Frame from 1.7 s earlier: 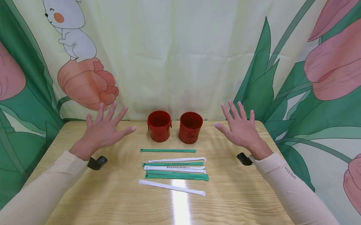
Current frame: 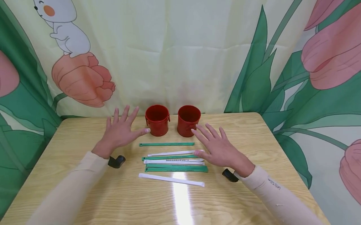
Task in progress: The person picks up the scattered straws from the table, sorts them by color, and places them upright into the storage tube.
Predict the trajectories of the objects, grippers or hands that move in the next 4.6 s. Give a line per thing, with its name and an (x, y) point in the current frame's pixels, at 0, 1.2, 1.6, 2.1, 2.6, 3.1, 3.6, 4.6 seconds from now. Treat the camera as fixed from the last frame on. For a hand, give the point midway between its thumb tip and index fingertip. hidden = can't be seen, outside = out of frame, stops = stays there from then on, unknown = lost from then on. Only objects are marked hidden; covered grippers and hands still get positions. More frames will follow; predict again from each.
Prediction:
green wrapped straw: (167, 144) (167, 144) (167, 144) (167, 144) (167, 144) (166, 144) (166, 145) (174, 139)
left hand: (144, 118) (150, 111) (152, 108) (156, 107) stops
right hand: (195, 142) (183, 150) (182, 151) (182, 149) (186, 144) (186, 144) (186, 146) (194, 150)

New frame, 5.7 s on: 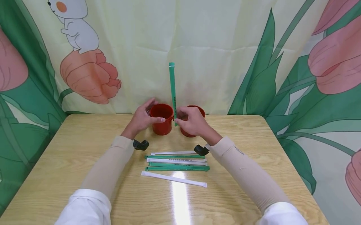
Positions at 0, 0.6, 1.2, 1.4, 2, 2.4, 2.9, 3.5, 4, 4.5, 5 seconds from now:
green wrapped straw: (173, 95) (163, 83) (161, 87) (160, 88) (158, 104) stops
green wrapped straw: (175, 157) (175, 157) (175, 157) (175, 157) (175, 157) (175, 157) (175, 157) (175, 157) (174, 157) (176, 154) (173, 136)
right hand: (175, 119) (165, 107) (162, 106) (161, 108) (163, 109) (167, 114) (177, 134) (193, 156) (195, 158) (197, 158) (189, 149)

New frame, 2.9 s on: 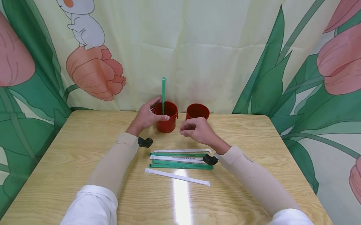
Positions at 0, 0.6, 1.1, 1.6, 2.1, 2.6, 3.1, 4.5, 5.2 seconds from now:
green wrapped straw: (179, 154) (179, 154) (178, 156) (180, 152) (178, 134) (179, 107) (177, 89) (172, 85) (159, 102)
right hand: (182, 132) (197, 154) (199, 157) (201, 156) (194, 148) (184, 132) (177, 114) (170, 104) (170, 106)

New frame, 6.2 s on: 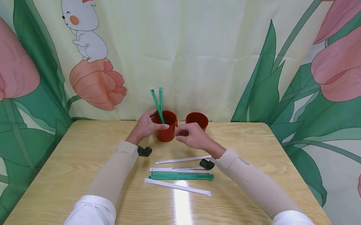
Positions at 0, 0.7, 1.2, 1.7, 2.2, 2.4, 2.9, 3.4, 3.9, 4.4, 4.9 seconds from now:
green wrapped straw: (182, 175) (182, 175) (182, 175) (182, 175) (181, 177) (181, 173) (174, 145) (177, 125) (173, 102) (167, 94) (167, 101)
right hand: (176, 139) (193, 166) (199, 177) (197, 178) (198, 178) (200, 176) (189, 160) (182, 142) (175, 121) (169, 110) (168, 116)

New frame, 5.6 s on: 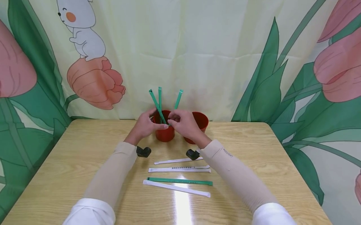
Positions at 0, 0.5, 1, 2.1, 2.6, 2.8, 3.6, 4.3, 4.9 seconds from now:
green wrapped straw: (180, 181) (180, 181) (180, 181) (177, 185) (178, 176) (179, 167) (177, 128) (173, 86) (170, 93)
right hand: (169, 121) (180, 142) (190, 162) (201, 187) (202, 184) (201, 181) (184, 154) (171, 113) (168, 114)

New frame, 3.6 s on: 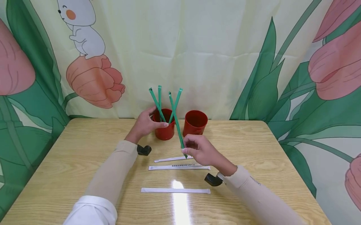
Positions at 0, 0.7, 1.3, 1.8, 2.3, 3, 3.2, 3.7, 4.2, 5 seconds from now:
green wrapped straw: (178, 126) (174, 84) (170, 91) (156, 109) stops
left hand: (164, 114) (167, 114) (166, 114) (167, 116) (167, 116) (165, 115) (161, 114) (166, 115) (191, 117) (198, 117)
right hand: (184, 151) (172, 111) (168, 112) (169, 112) (173, 117) (186, 133) (190, 136) (199, 143) (202, 147) (206, 153)

